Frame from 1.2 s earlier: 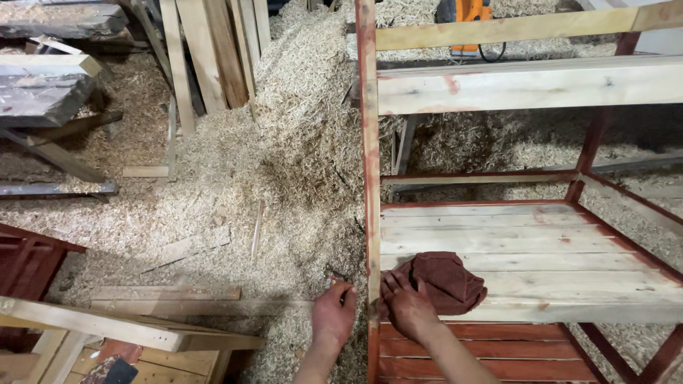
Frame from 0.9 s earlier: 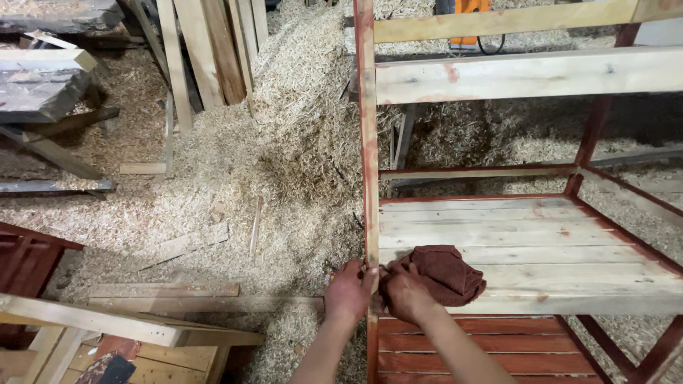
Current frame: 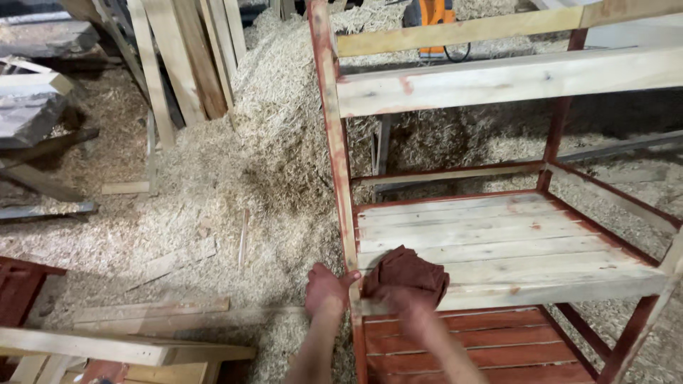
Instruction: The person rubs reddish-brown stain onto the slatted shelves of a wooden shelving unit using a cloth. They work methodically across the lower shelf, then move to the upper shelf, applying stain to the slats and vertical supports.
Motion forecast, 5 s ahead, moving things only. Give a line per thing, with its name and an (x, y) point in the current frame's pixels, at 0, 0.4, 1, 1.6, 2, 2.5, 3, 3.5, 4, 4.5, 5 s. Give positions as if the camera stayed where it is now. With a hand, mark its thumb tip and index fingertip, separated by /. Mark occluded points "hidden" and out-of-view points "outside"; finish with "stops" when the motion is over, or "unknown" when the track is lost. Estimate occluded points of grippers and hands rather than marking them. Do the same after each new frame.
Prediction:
reddish-brown staining cloth: (408, 275) (409, 277) (395, 278) (346, 148) (349, 178) (346, 182) (355, 138) (353, 172) (356, 210) (400, 253) (475, 290)
left hand: (360, 274)/(323, 273) (360, 273)/(329, 281) (335, 259)/(332, 274) (312, 246)/(320, 260) (312, 257)/(314, 274) (307, 240)/(312, 255) (321, 240)/(320, 252) (323, 162)/(324, 126) (341, 160)/(325, 115) (330, 174)/(317, 144) (445, 301)/(449, 265)
right hand: (390, 300)/(383, 296) (372, 290)/(368, 283) (365, 269)/(355, 276) (364, 136)/(345, 135) (345, 178)/(348, 166) (352, 148)/(346, 152) (340, 126)/(334, 132) (343, 135)/(338, 130) (345, 217)/(344, 195) (444, 237)/(406, 218) (549, 219)/(490, 196)

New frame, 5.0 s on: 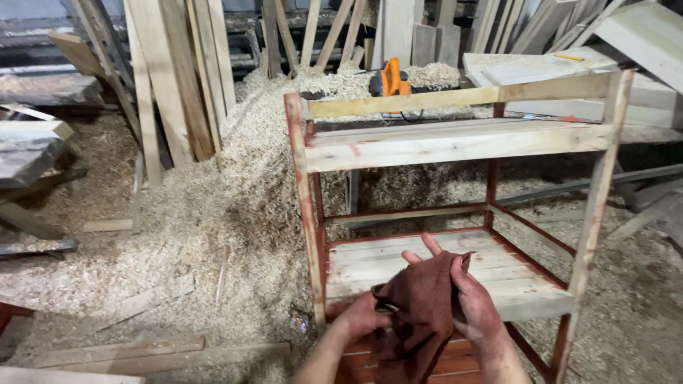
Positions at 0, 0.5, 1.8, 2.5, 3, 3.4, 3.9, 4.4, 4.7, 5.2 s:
reddish-brown staining cloth: (418, 315) (445, 321) (360, 309) (449, 323) (479, 293) (483, 298) (487, 300) (491, 290) (492, 303) (480, 292)
left hand: (399, 327)/(405, 296) (397, 340)/(393, 329) (335, 312)/(324, 297) (448, 313)/(451, 311) (489, 298)/(486, 284) (530, 318)/(520, 298) (534, 313)/(527, 302) (537, 310)/(534, 306) (534, 322)/(525, 313) (522, 311)/(519, 307)
right hand: (459, 255)/(423, 237) (501, 267)/(472, 258) (396, 289)/(411, 278) (465, 267)/(468, 277) (564, 302)/(566, 309) (545, 299)/(563, 299) stops

